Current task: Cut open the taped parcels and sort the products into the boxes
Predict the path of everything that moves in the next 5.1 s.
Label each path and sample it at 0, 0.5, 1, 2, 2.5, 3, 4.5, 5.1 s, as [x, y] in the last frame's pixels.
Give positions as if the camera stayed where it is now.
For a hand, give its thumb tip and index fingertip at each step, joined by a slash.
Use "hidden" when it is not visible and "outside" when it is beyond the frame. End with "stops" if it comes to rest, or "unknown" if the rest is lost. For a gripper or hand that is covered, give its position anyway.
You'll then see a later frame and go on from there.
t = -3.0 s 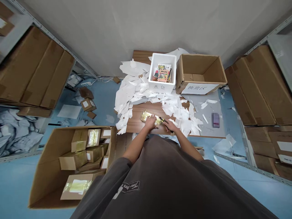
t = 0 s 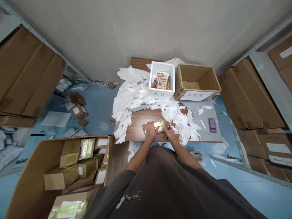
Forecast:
small taped cardboard parcel: [155, 127] [161, 129] [153, 124] [153, 122] [152, 122] [154, 121] [151, 126] [150, 126]
yellow and black utility knife: [169, 128] [171, 130] [169, 128] [156, 117] [159, 124] [161, 132] [162, 128] [161, 131]
left hand: [158, 126]/[153, 121] [160, 133]/[156, 124] [151, 126]/[150, 127] [153, 129]/[149, 115] [152, 129]/[149, 116] [154, 128]/[149, 116] [153, 133]/[157, 126] [153, 133]/[156, 125]
right hand: [161, 127]/[163, 126] [166, 127]/[166, 128] [164, 127]/[163, 124] [155, 117]/[156, 117] unknown

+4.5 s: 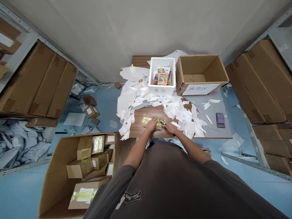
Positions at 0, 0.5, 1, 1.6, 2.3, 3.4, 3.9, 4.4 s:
yellow and black utility knife: [164, 125] [164, 128] [165, 127] [165, 128] hidden [168, 112] [170, 124] hidden
left hand: [155, 130]/[159, 123] [155, 130]/[159, 122] [156, 123]/[155, 115] [155, 121]/[155, 115] [155, 123]/[153, 115] [161, 131]/[162, 122] stops

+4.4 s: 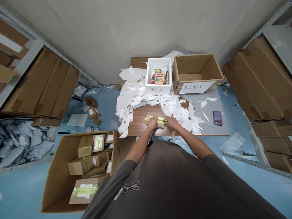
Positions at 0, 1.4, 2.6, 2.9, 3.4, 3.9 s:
left hand: [158, 127]/[157, 120] [157, 128]/[158, 119] [159, 124]/[159, 116] [158, 120]/[161, 113] [158, 121]/[159, 114] [157, 119]/[155, 113]

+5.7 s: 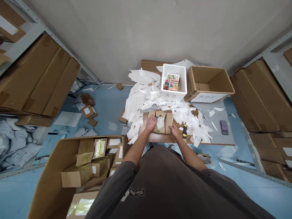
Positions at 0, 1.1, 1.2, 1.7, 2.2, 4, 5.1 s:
small taped cardboard parcel: [160, 122] [159, 122] [158, 123] [161, 125] [162, 125] [147, 122] [148, 122]
green product box: hidden hidden hidden [156, 129] [158, 128] [172, 126] [173, 125]
clear bubble wrap: [160, 123] [160, 123] [160, 123] [159, 124] [159, 126] [178, 129] [184, 133]
left hand: [155, 123]/[158, 123] [160, 132]/[158, 130] [160, 134]/[158, 128] [157, 134]/[157, 127] [156, 134]/[156, 133] [160, 130]/[161, 122] [174, 131]/[172, 121]
right hand: [169, 126]/[168, 125] [168, 127]/[168, 128] [168, 127]/[169, 126] [160, 124]/[158, 123] [157, 125]/[154, 125] [178, 130]/[178, 121] [178, 124]/[177, 123]

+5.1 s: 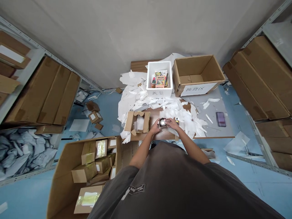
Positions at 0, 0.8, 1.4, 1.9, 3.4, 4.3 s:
pink tumbler: [162, 122] [164, 122] [164, 122] [165, 114] [167, 100] [165, 106]
right hand: [165, 122]/[166, 120] [165, 110]/[166, 109] [166, 127]/[163, 121] [168, 114]/[167, 107] [167, 113]/[172, 87] [163, 116]/[166, 99]

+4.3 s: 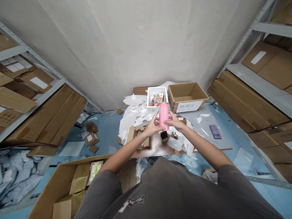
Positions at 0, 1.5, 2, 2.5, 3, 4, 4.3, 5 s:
green product box: [164, 136] [164, 136] [164, 136] [164, 136] [163, 134] [161, 129] [157, 128] [186, 90]
pink tumbler: [164, 116] [164, 121] [164, 128] [162, 130] [163, 133] hidden hidden hidden
left hand: [166, 129]/[157, 110] [165, 133]/[161, 116] [164, 123]/[164, 117] [163, 128]/[163, 121] [165, 135]/[163, 127] [166, 137]/[161, 131] [163, 135]/[158, 130] [184, 103]/[178, 95]
right hand: [163, 122]/[164, 110] [162, 126]/[165, 112] [162, 133]/[166, 120] [167, 140]/[166, 127] [162, 139]/[163, 132] [162, 137]/[164, 129] unknown

